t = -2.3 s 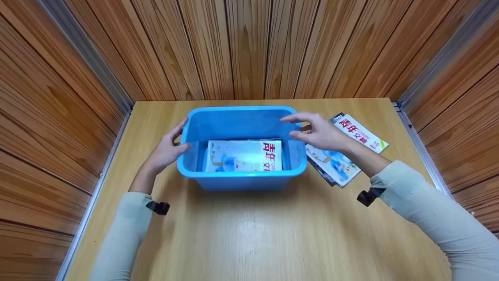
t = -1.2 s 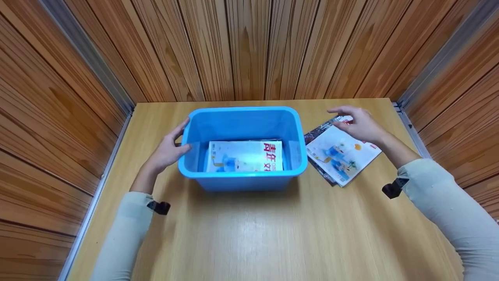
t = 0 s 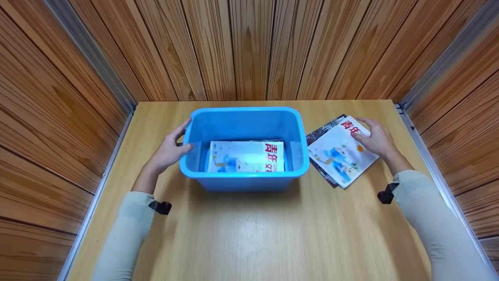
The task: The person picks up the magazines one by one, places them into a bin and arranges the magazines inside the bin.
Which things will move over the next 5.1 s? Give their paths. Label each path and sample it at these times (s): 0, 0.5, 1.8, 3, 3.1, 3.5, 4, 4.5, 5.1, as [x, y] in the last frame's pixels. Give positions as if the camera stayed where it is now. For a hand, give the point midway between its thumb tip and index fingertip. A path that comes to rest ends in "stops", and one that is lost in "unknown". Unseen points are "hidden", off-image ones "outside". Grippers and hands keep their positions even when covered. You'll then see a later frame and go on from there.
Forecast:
right hand: [357, 126] [366, 133] [364, 142] [370, 143] [374, 140] [378, 141] [374, 135] [364, 138] [361, 144]

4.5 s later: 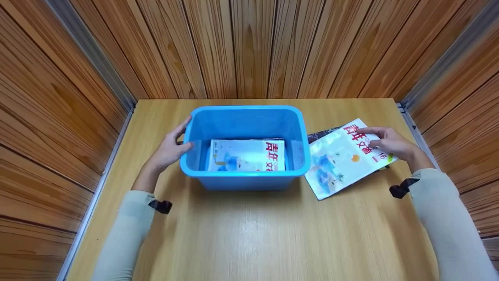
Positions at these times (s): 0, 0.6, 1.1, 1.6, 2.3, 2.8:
white magazine with red title: [346, 158] [344, 160] [348, 152] [350, 145] [357, 135] [360, 131]
right hand: [366, 138] [362, 143] [368, 138] [371, 130] [387, 122] [389, 117]

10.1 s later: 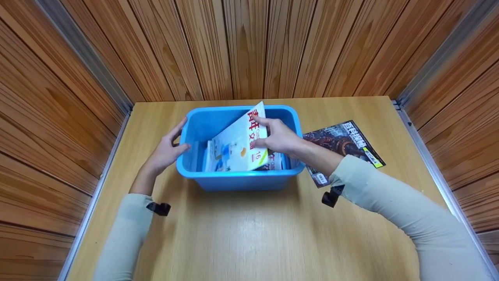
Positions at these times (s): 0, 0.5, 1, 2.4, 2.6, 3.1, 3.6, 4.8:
white magazine with red title: [240, 144] [234, 144] [236, 144] [244, 154] stops
right hand: [255, 128] [247, 129] [249, 136] [268, 141] [268, 138] [276, 127] [290, 119] [333, 114]

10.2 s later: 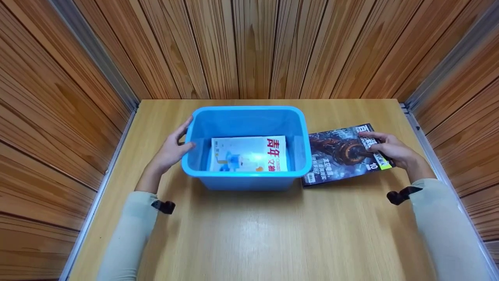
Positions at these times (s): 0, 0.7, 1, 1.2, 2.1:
dark-covered magazine: [345, 155] [345, 150] [346, 148] [349, 146] [365, 120]
right hand: [366, 141] [365, 137] [367, 135] [371, 134] [393, 114]

